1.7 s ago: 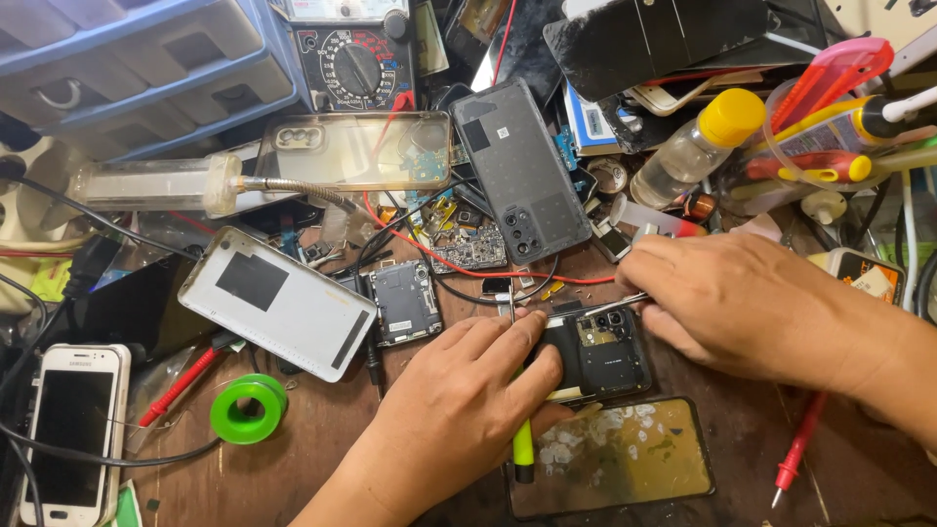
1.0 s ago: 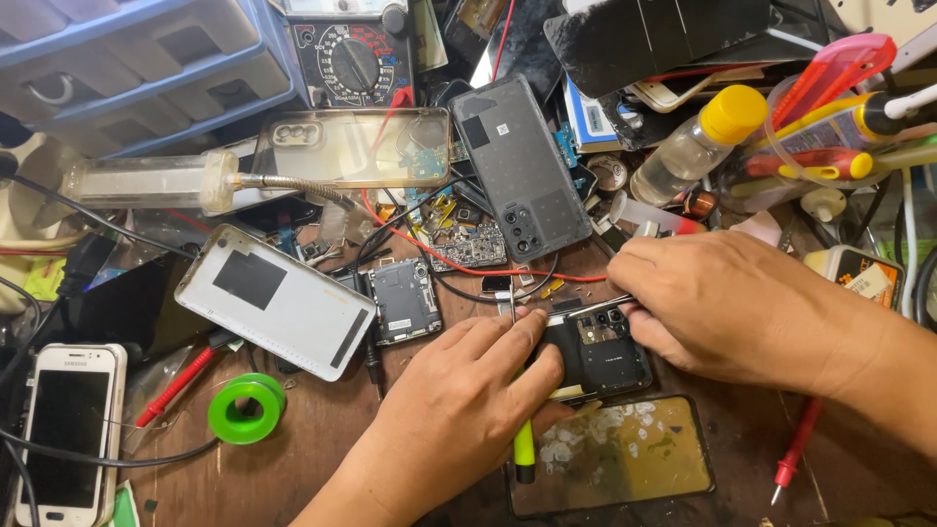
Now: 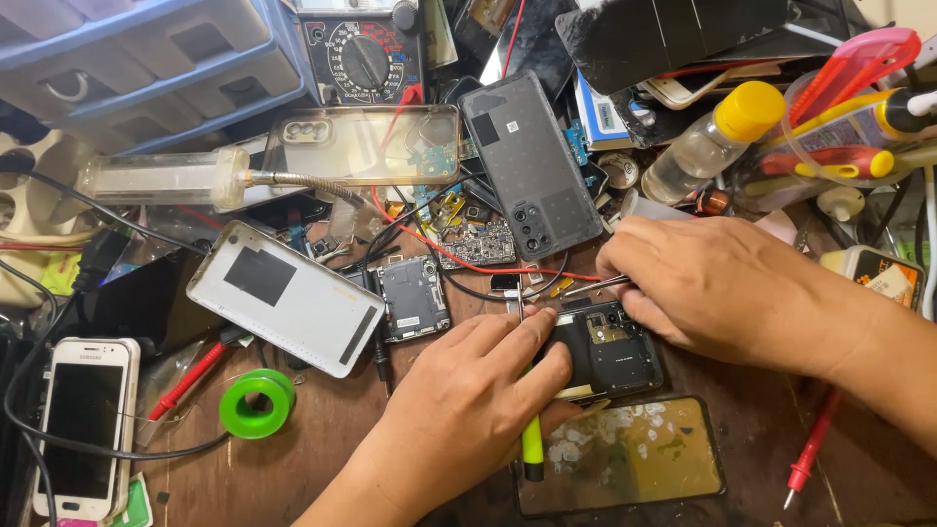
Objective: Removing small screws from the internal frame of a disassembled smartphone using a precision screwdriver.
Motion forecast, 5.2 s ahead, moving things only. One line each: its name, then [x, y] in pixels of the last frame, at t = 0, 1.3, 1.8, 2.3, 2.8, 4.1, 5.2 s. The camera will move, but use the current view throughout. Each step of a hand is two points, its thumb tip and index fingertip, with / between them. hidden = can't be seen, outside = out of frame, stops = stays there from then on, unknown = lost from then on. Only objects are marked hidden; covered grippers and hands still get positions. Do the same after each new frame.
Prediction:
metal tweezers: [597, 285] [611, 291] [617, 315] [603, 325] [607, 328] [663, 315] [627, 361]
right hand: [623, 291]/[619, 275] [638, 290]/[626, 275] [644, 324]/[629, 299] [632, 328]/[636, 312] [642, 334]/[628, 309] [682, 320]/[667, 302] [665, 361]/[662, 339]

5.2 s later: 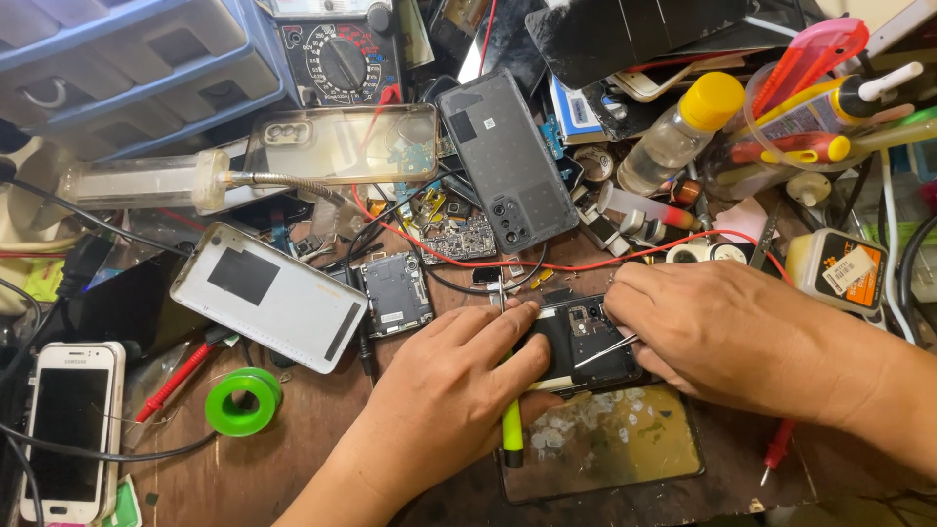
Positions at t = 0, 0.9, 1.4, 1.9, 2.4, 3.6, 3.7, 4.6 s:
metal tweezers: [609, 350] [604, 333] [619, 331] [571, 278] [570, 275] [690, 318] [686, 327] hidden
neon green precision screwdriver: [511, 414] [511, 416] [514, 412] [509, 412] [508, 412] [486, 396] [488, 390] [734, 354]
left hand: [566, 390]/[534, 353] [564, 393]/[535, 355] [563, 388]/[534, 355] [564, 395]/[533, 354] [566, 398]/[531, 352] [551, 359]/[539, 310] [527, 343]/[536, 306] [602, 412]/[578, 297]
right hand: [646, 348]/[642, 327] [637, 343]/[644, 324] [659, 340]/[644, 315] [595, 283]/[586, 264] [589, 277]/[588, 268] [706, 334]/[707, 316] [706, 339]/[713, 333] [728, 378]/[710, 330]

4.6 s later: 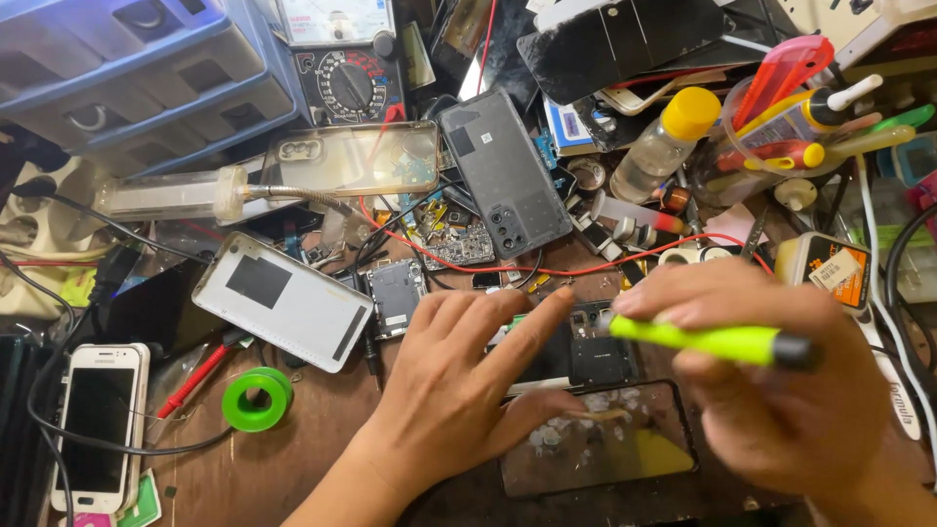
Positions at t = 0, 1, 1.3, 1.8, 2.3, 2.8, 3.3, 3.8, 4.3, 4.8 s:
neon green precision screwdriver: [703, 340] [722, 304] [720, 302] [715, 302] [698, 317] [683, 332] [676, 330] [674, 333] [670, 334] [666, 320]
left hand: [590, 402]/[565, 293] [604, 405]/[581, 339] [606, 403]/[587, 330] [595, 389]/[580, 331] [578, 385]/[551, 330] stops
right hand: [698, 361]/[682, 318] [713, 318]/[778, 261] [711, 317]/[771, 257] [711, 313]/[779, 263] [688, 328]/[722, 274] [662, 394]/[716, 309] [700, 337]/[698, 309] [694, 348]/[704, 317] [673, 380]/[695, 323] [692, 330]/[673, 299]

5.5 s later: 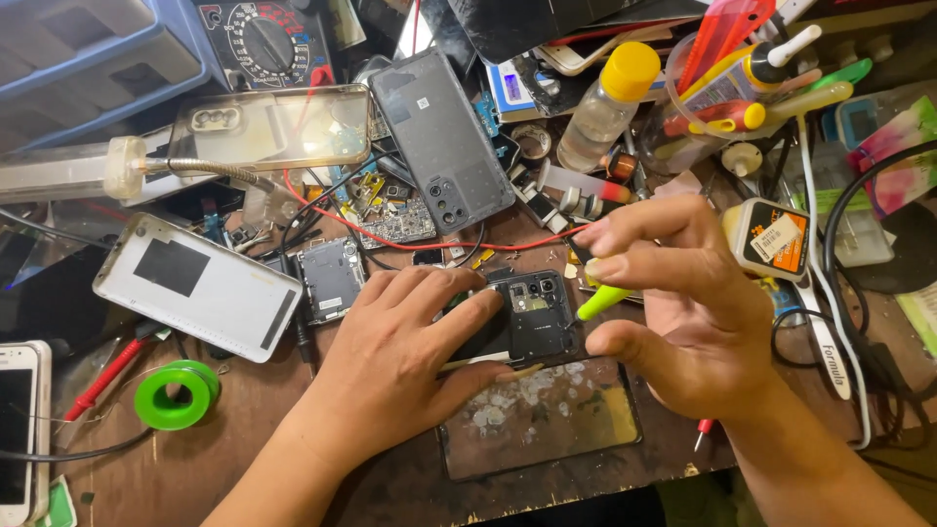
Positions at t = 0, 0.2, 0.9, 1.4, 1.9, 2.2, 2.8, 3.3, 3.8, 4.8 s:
neon green precision screwdriver: [603, 300] [603, 291] [603, 302] [605, 292] [605, 297] [659, 251] [584, 309] [576, 318] [567, 322] [547, 332]
right hand: [599, 342]/[612, 275] [631, 299]/[610, 249] [610, 342]/[618, 276] [632, 295]/[621, 251] [594, 319]/[620, 262] [654, 257]/[701, 192] [588, 322]/[608, 264] [577, 327]/[588, 283] [527, 437]/[531, 366] [590, 331]/[536, 312]

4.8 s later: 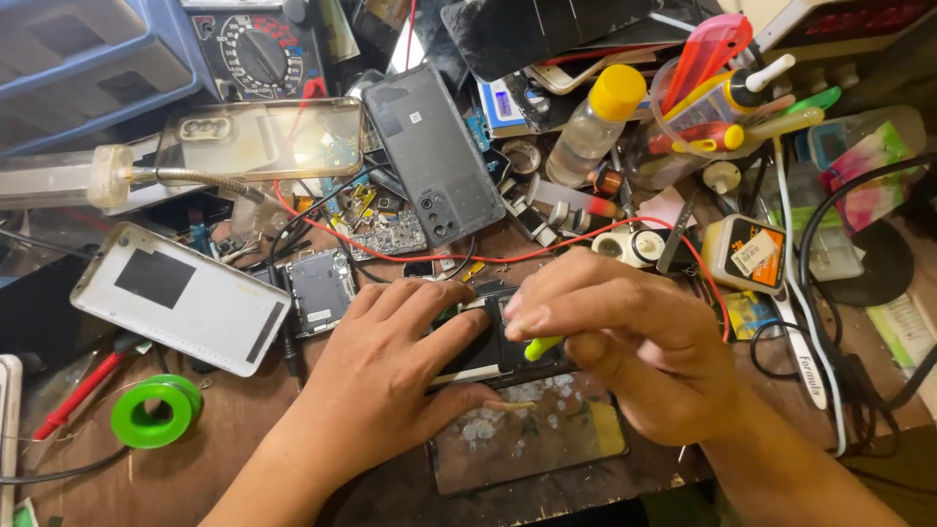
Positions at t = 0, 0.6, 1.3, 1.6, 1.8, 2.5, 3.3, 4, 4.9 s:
neon green precision screwdriver: [542, 347] [521, 363] [550, 352] [536, 357] [545, 342] [533, 357] [542, 346] [616, 247] [590, 233]
left hand: [510, 397]/[476, 325] [508, 392]/[481, 326] [511, 396]/[480, 324] [512, 398]/[478, 326] [514, 400]/[479, 327] [512, 401]/[478, 327] [512, 400]/[477, 327] [511, 401]/[475, 329] [540, 395]/[517, 279]
right hand: [584, 346]/[531, 326] [587, 369]/[537, 367] [564, 413]/[556, 374] [564, 405]/[551, 351] [580, 353]/[539, 319] [566, 382]/[542, 339] [571, 349]/[539, 318] [616, 253]/[659, 193] [580, 235]/[628, 196]

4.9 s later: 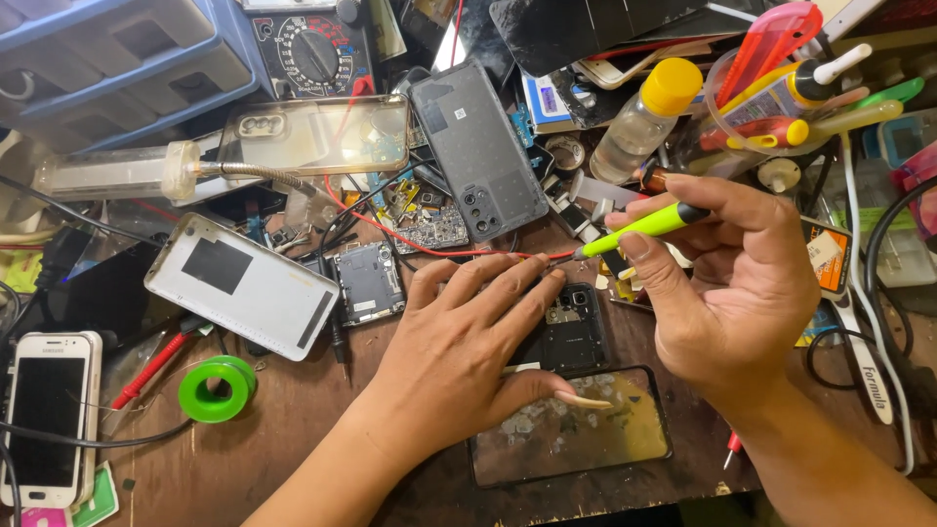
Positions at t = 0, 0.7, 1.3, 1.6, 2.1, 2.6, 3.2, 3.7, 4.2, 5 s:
neon green precision screwdriver: [637, 230] [654, 228] [693, 244] [693, 292] [684, 317] [668, 332] [657, 361] [645, 351] stops
left hand: [578, 392]/[557, 275] [575, 385]/[552, 272] [571, 386]/[549, 280] [544, 390]/[519, 312] [542, 379]/[512, 315] stops
right hand: [626, 231]/[678, 192] [638, 225]/[699, 188] [683, 241]/[746, 193] [688, 296]/[755, 243] [680, 328]/[726, 272] [660, 344]/[705, 301] [663, 431]/[676, 386] [703, 356]/[666, 344] [694, 350]/[663, 338] [671, 397]/[671, 362]

